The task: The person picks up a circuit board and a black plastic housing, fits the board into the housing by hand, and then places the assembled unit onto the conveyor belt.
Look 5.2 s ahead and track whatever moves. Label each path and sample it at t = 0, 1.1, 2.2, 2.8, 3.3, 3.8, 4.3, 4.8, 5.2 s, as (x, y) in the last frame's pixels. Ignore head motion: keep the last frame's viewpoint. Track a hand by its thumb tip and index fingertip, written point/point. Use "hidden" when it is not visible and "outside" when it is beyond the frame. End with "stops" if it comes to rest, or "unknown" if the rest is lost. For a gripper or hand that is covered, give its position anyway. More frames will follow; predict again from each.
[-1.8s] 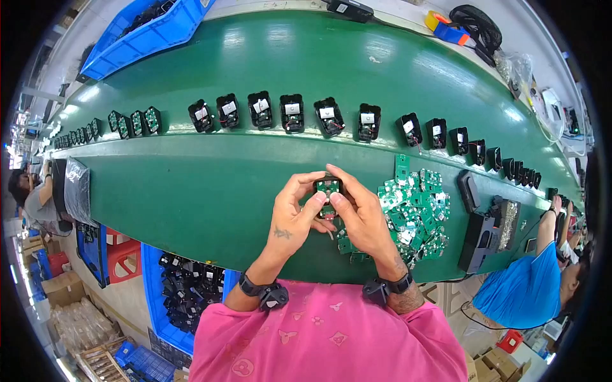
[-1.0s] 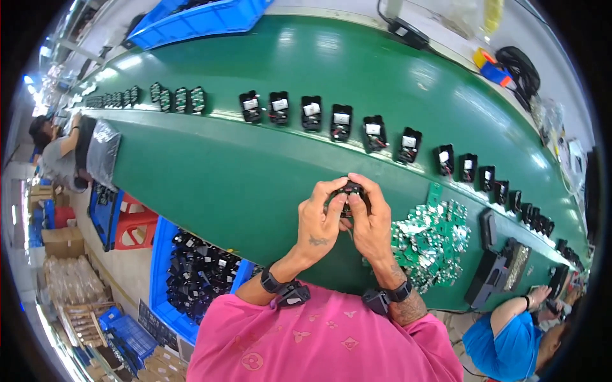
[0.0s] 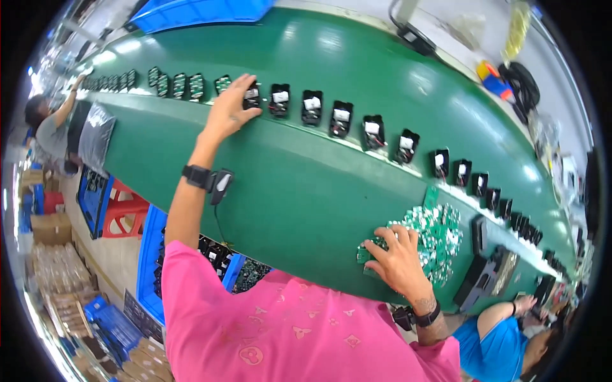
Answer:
black plastic housing: (251, 96) (340, 205) (371, 211) (371, 240) (325, 216) (332, 217) (335, 214) (338, 222) (340, 221)
green circuit board: hidden (362, 216) (368, 214) (365, 235) (331, 229) (334, 229) (335, 224) (337, 228) (338, 229)
left hand: (258, 110)/(252, 76) (346, 215)/(353, 214) (340, 213)/(342, 184) (345, 237)/(346, 207) (324, 234)/(315, 198) (326, 233)/(329, 201) (328, 227)/(332, 198) (332, 233)/(339, 204) (332, 232)/(341, 203)
right hand: (371, 265)/(368, 244) (370, 222)/(373, 197) (357, 223)/(362, 206) (349, 244)/(351, 239) (337, 241)/(341, 242) (342, 241)/(346, 239) (343, 235)/(348, 237) (347, 239)/(351, 237) (348, 236)/(351, 237)

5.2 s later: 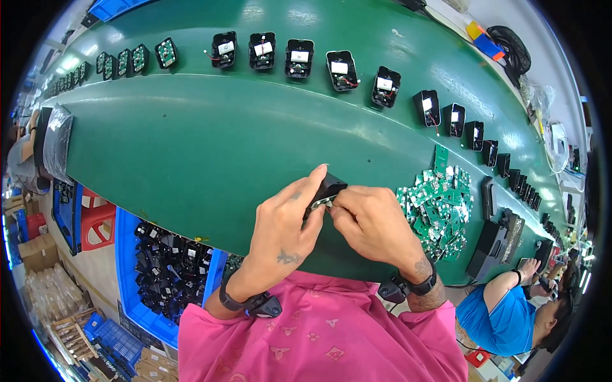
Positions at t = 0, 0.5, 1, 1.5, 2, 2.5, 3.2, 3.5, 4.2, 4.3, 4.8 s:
black plastic housing: (327, 189) (324, 170) (336, 175) (352, 178) (356, 176) (353, 179) (190, 80) (193, 57) stops
black plastic housing: (224, 50) (224, 50) (224, 50) (224, 50) (224, 50) (224, 50) (224, 50) (224, 50) (237, 80) (253, 113) (361, 191)
green circuit board: (323, 202) (327, 180) (342, 193) (352, 204) (361, 189) (355, 183) (190, 79) (193, 55) stops
green circuit board: hidden hidden hidden hidden hidden hidden (381, 238) (378, 235) (362, 244) (355, 246) (363, 229)
left hand: (316, 206)/(324, 165) (320, 188)/(316, 146) (334, 199)/(331, 153) (335, 193)/(343, 162) (335, 196)/(336, 160) (335, 179)/(334, 161) (184, 74)/(184, 63) (186, 52)/(181, 43) (242, 104)/(219, 66) (257, 136)/(232, 96) (354, 217)/(346, 159)
right hand: (338, 210)/(342, 210) (341, 197)/(347, 193) (350, 194)/(354, 191) (350, 193)/(356, 204) (354, 188)/(361, 202) (348, 181)/(350, 158) (407, 215)/(412, 209) (377, 247)/(385, 227) (363, 258)/(363, 225) (356, 259)/(357, 228) (373, 231)/(371, 231)

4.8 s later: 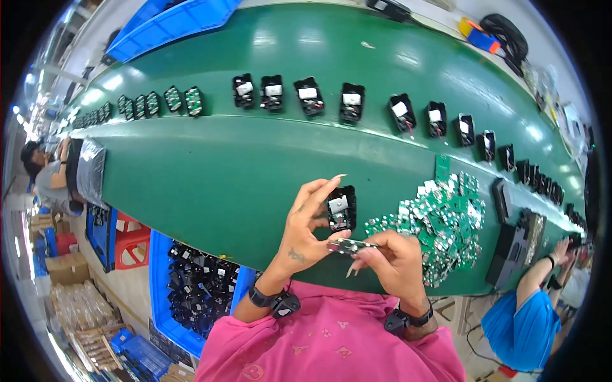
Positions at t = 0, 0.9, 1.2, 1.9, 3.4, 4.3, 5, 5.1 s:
black plastic housing: (341, 208) (359, 211) (363, 210) (364, 212) (383, 214) (387, 206) (371, 194) (372, 198)
green circuit board: (351, 246) (359, 229) (363, 225) (346, 237) (372, 228) (377, 225) (374, 207) (374, 213)
left hand: (347, 235)/(335, 179) (351, 233)/(359, 184) (353, 232)/(359, 184) (353, 242)/(357, 225) (373, 228)/(374, 192) (374, 226)/(380, 194) (371, 218)/(363, 177) (369, 223)/(363, 178)
right hand: (364, 248)/(364, 248) (371, 223)/(366, 229) (373, 219)/(367, 228) (361, 231)/(355, 232) (384, 225)/(387, 222) (386, 236)/(391, 237) (384, 212)/(387, 213) (383, 211)/(386, 212)

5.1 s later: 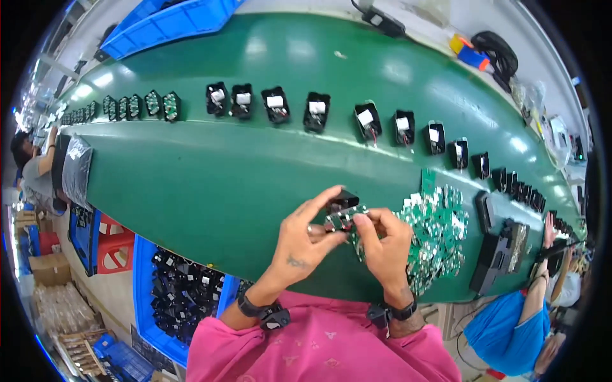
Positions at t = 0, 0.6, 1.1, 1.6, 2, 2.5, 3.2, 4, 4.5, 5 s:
black plastic housing: (342, 203) (364, 210) (355, 208) (274, 183) (186, 102) (191, 102) (199, 103) stops
black plastic housing: (217, 98) (217, 98) (217, 98) (217, 98) (217, 98) (211, 101) (320, 224) (353, 223) (365, 219) (373, 218)
green circuit board: (345, 219) (356, 227) (355, 214) (274, 182) (186, 101) (190, 101) (198, 102) stops
green circuit board: hidden hidden hidden hidden hidden hidden (366, 261) (370, 232) (379, 232) (384, 234)
left hand: (341, 229)/(335, 184) (341, 220)/(356, 194) (341, 211)/(339, 191) (269, 182)/(268, 167) (183, 105)/(182, 95) (221, 118)/(212, 84) (326, 232)/(334, 227) (343, 237)/(341, 205) (352, 235)/(348, 204) (352, 238)/(357, 207)
right hand: (356, 217)/(359, 219) (358, 227)/(361, 235) (356, 213)/(364, 196) (282, 185)/(284, 166) (393, 213)/(393, 209) (367, 261)/(377, 238) (365, 257)/(367, 242) (357, 240)/(364, 224) (367, 241)/(370, 239) (364, 246)/(371, 245)

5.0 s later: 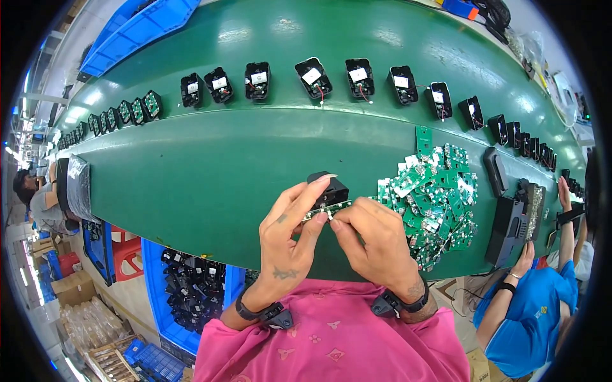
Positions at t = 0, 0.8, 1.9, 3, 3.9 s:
black plastic housing: (328, 190) (323, 182) (316, 180) (155, 110) (172, 99)
black plastic housing: (191, 90) (191, 90) (191, 90) (191, 90) (236, 192)
green circuit board: (327, 211) (330, 195) (314, 203) (154, 110) (170, 98)
left hand: (321, 216)/(320, 178) (318, 204)/(327, 175) (300, 201)/(309, 167) (162, 104)/(162, 92) (228, 196)/(250, 166)
right hand: (336, 224)/(343, 223) (334, 209)/(338, 209) (323, 196)/(336, 209) (269, 212)/(269, 188) (378, 208)/(377, 200)

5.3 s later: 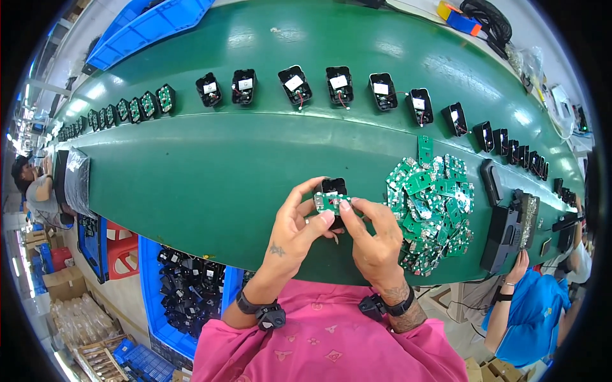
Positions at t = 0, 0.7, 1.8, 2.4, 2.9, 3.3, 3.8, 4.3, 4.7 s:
black plastic housing: (333, 196) (340, 205) (348, 195) (348, 200) (337, 193) (329, 187) (317, 195) (313, 198) (309, 188)
green circuit board: (332, 202) (342, 216) (345, 215) (345, 233) (345, 226) (342, 222) (345, 214) (345, 220) (332, 206)
left hand: (333, 219)/(322, 180) (336, 220)/(335, 183) (340, 223)/(333, 178) (337, 236)/(351, 194) (338, 239)/(339, 184) (330, 228)/(340, 187) (339, 227)/(339, 181) (330, 218)/(336, 184) (315, 213)/(320, 179)
right hand: (355, 221)/(345, 206) (354, 224)/(359, 194) (353, 225)/(358, 222) (357, 236)/(362, 236) (357, 237)/(362, 237) (347, 228)/(350, 227) (357, 213)/(365, 218) (354, 216)/(363, 234) (338, 206)/(347, 216)

